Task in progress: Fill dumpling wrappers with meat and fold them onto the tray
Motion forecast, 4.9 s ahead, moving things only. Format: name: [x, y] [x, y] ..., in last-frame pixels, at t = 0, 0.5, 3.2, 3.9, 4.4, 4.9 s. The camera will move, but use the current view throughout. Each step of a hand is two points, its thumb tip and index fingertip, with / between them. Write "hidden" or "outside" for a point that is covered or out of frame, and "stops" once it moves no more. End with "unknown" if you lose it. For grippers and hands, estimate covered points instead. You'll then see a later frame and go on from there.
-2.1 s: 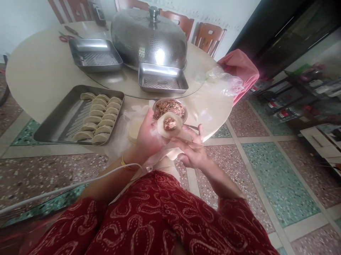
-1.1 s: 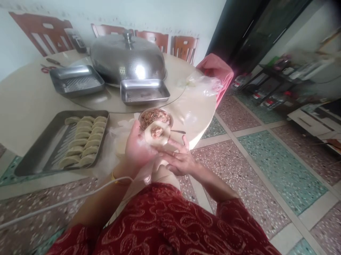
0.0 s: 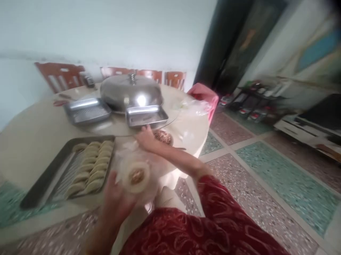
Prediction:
dumpling wrapper with meat filling: [136, 176] [128, 172] [154, 171] [156, 164] [153, 162] [151, 169]
left hand: [123, 170]/[133, 159] [112, 164]/[127, 152] [155, 171]/[158, 167] [153, 168]/[158, 161] [153, 164]/[150, 151] [148, 169]/[149, 171]
right hand: [140, 139]/[138, 141] [139, 144]/[137, 145] [152, 180]/[148, 183] [155, 168]/[152, 167] [153, 166]/[146, 167] [152, 166]/[150, 168]

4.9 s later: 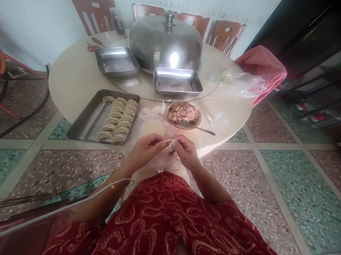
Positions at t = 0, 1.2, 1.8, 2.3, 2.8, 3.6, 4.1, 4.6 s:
dumpling wrapper with meat filling: [170, 144] [166, 145] [167, 145] [164, 142] [161, 146] [163, 146] [163, 145] [170, 144]
left hand: [167, 143]/[167, 144] [162, 144]/[161, 146] [160, 144]/[163, 147] [159, 144]/[157, 143] [156, 143]/[157, 146] [157, 147]/[161, 146] [158, 145]/[158, 148] [167, 146]/[166, 144]
right hand: [173, 141]/[169, 142] [168, 143]/[166, 144] [165, 148]/[163, 141] [169, 142]/[165, 141] [163, 150]/[158, 149] [164, 147]/[158, 142] [165, 145]/[162, 144] [169, 142]/[165, 141]

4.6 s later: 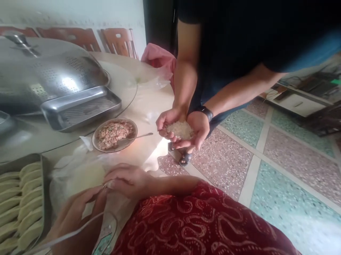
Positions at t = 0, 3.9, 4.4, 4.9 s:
dumpling wrapper with meat filling: [107, 186] [147, 167] [153, 162] [154, 161]
right hand: [103, 185]/[98, 187] [148, 165]/[142, 169] [155, 157]/[147, 160] [154, 157]/[146, 155]

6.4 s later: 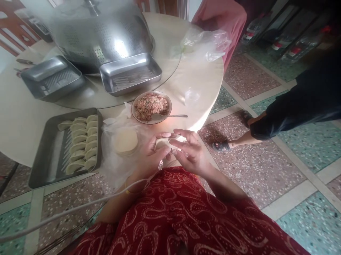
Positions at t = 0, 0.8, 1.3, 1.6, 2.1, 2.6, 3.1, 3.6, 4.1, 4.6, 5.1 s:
dumpling wrapper with meat filling: [166, 144] [169, 143] [169, 146] [170, 144] [172, 146] [174, 145] [175, 143] stops
left hand: [170, 146]/[167, 137] [171, 149]/[167, 138] [168, 145]/[168, 139] [171, 145]/[170, 140] [175, 147]/[172, 145] [173, 145]/[171, 144] [173, 144]/[169, 141] [176, 145]/[174, 143] [178, 142]/[176, 135] [174, 138]/[174, 136] [178, 143]/[177, 134]
right hand: [173, 150]/[166, 144] [172, 153]/[165, 145] [179, 148]/[174, 142] [178, 143]/[174, 142] [179, 141]/[175, 142] [177, 144]/[175, 139] [183, 142]/[179, 139] [181, 141]/[177, 140] [184, 144]/[176, 142] [189, 146]/[186, 143] [182, 145]/[175, 141]

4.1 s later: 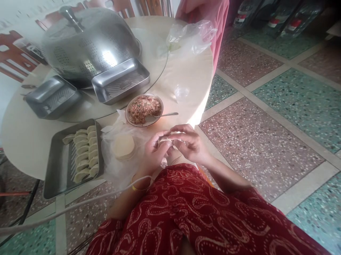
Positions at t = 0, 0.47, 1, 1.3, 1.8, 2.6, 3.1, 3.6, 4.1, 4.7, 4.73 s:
dumpling wrapper with meat filling: [168, 142] [170, 142] [168, 142] [171, 143] [170, 142] [174, 141] stops
left hand: [170, 140]/[168, 134] [165, 137]/[165, 135] [169, 141]/[168, 132] [166, 139]/[166, 137] [169, 138]/[168, 137] [170, 139]/[169, 136] [176, 145]/[175, 141] [176, 144]/[174, 140] [176, 142]/[175, 139] [178, 143]/[178, 141] [178, 143]/[178, 141]
right hand: [175, 141]/[165, 140] [179, 143]/[174, 140] [172, 143]/[165, 140] [180, 141]/[175, 138] [175, 143]/[172, 139] [181, 140]/[180, 137] [178, 136]/[178, 139] [180, 139]/[177, 139] [182, 138]/[183, 140] [183, 140]/[180, 140] [183, 140]/[180, 140]

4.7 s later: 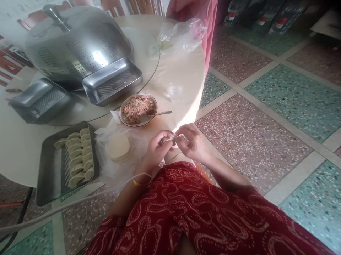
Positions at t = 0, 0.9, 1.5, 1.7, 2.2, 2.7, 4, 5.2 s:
dumpling wrapper with meat filling: [170, 140] [171, 142] [171, 142] [172, 141] [173, 141] [174, 141] [189, 147] [192, 148]
left hand: [173, 141]/[172, 139] [174, 142]/[172, 139] [174, 143]/[173, 141] [175, 144]/[174, 142] [177, 143]/[175, 140] [177, 141]/[177, 135] [186, 148]/[190, 148] [193, 151]/[196, 145]
right hand: [178, 138]/[175, 138] [178, 137]/[177, 138] [178, 141]/[175, 141] [178, 140]/[177, 140] [179, 139]/[178, 140] [179, 143]/[172, 138] [190, 121]/[172, 122] [192, 122]/[174, 124]

